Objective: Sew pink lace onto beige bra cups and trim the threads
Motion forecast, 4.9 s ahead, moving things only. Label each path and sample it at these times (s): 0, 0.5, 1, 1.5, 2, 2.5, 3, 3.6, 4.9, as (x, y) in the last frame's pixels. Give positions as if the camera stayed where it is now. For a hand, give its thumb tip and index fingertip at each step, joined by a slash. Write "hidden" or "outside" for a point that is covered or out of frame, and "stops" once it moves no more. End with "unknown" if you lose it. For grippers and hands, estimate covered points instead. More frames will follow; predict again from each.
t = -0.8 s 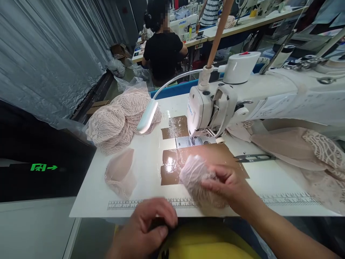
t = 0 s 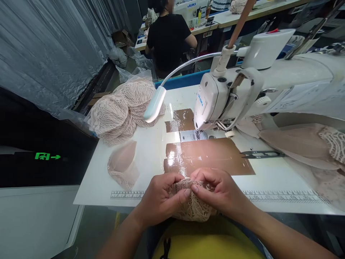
pink lace bra cup: (191, 202) (194, 202) (198, 200) (188, 166) (182, 146) (185, 147) (184, 143) (179, 143) (198, 197)
beige mesh bra cup: (123, 165) (123, 165) (123, 165) (123, 165) (123, 165) (123, 165) (123, 165) (123, 165) (158, 154)
left hand: (189, 192)/(189, 189) (188, 179)/(189, 188) (194, 180)/(190, 186) (174, 141)/(172, 148) (202, 151)/(200, 158) (197, 145)/(202, 141) (197, 142)/(202, 139) (192, 142)/(194, 132) (170, 173)/(172, 162)
right hand: (192, 185)/(201, 193) (195, 182)/(194, 181) (196, 180)/(201, 184) (225, 153)/(223, 157) (212, 155)/(205, 158) (210, 147)/(201, 146) (213, 147)/(201, 144) (211, 148)/(200, 144) (209, 200)/(190, 174)

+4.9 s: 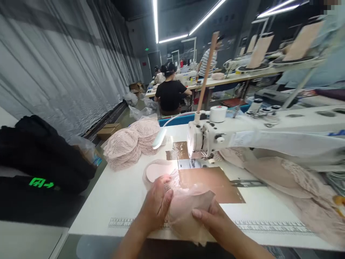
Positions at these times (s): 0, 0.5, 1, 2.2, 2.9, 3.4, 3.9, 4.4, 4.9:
pink lace bra cup: (190, 212) (191, 210) (193, 208) (193, 208) (194, 227) (193, 223) (197, 223) (198, 220) (186, 188)
beige mesh bra cup: (160, 175) (126, 186) stops
left hand: (168, 191)/(170, 183) (153, 213)/(151, 188) unknown

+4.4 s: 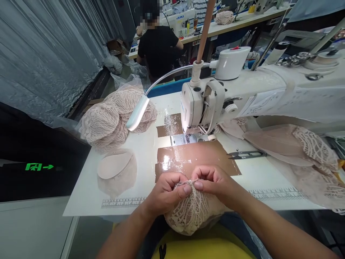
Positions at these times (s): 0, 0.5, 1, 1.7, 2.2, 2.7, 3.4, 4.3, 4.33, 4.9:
pink lace bra cup: (192, 209) (179, 170) (172, 149) (174, 149) (173, 147) (170, 151) (181, 174) stops
left hand: (191, 186)/(186, 193) (155, 144)/(154, 153) (193, 157)/(191, 162) (187, 147)/(190, 143) (182, 144)/(186, 138) (174, 158)/(182, 154) (180, 149)/(181, 144) (185, 153)/(189, 150) (185, 154)/(189, 151) (186, 154)/(191, 145)
right hand: (192, 183)/(195, 186) (210, 156)/(206, 157) (199, 155)/(192, 157) (199, 149)/(189, 145) (201, 151)/(189, 147) (200, 151)/(189, 147) (197, 155)/(192, 156) (199, 155)/(196, 158) (199, 155)/(196, 158) (198, 153)/(192, 152)

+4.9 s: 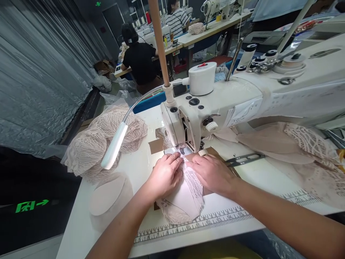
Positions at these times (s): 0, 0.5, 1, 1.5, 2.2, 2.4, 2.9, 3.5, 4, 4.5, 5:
pink lace bra cup: (182, 193) (176, 184) (168, 178) (166, 177) (165, 178) (165, 177) (166, 177) (164, 165) (161, 159) (159, 157) (166, 171)
left hand: (181, 171)/(185, 160) (175, 168)/(184, 159) (177, 175)/(178, 180) (181, 185)/(189, 181) (182, 184)/(191, 177) (180, 183)/(189, 172) (176, 182)/(185, 166) (172, 168)/(182, 155) (175, 167)/(184, 159) (172, 159)/(181, 153) (171, 163)/(173, 157)
right hand: (194, 167)/(188, 166) (195, 165)/(187, 164) (198, 163)/(190, 164) (209, 187)/(192, 184) (204, 182)/(193, 180) (205, 181)/(195, 181) (204, 180)/(195, 180) (197, 169)/(192, 172) (194, 164)/(186, 163) (193, 160)/(184, 159) (193, 160)/(184, 160)

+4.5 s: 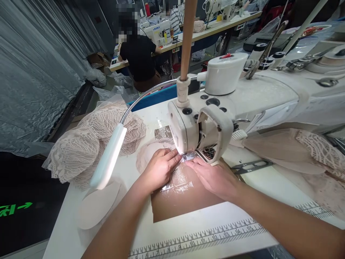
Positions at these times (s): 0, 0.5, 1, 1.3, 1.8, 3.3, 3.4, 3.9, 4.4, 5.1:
pink lace bra cup: (159, 161) (167, 177) (172, 190) (172, 188) (171, 180) (165, 165) stops
left hand: (174, 164)/(184, 158) (174, 169)/(175, 162) (183, 176)/(187, 166) (183, 175)/(186, 163) (179, 175)/(186, 163) (179, 172)/(185, 161) (180, 174)/(186, 164) (184, 179)/(187, 165) (182, 178)/(183, 175) (178, 174)/(185, 168)

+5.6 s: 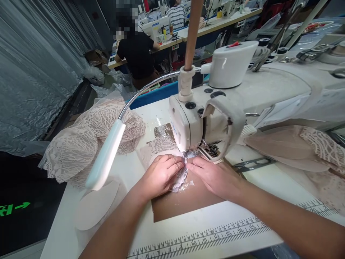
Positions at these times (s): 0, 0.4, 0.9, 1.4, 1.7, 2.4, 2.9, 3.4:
left hand: (178, 173)/(187, 164) (181, 176)/(189, 166) (184, 177)/(187, 164) (184, 177)/(189, 168) (183, 172)/(188, 164) (184, 176)/(188, 167) (184, 175)/(190, 170) (182, 171)/(186, 161)

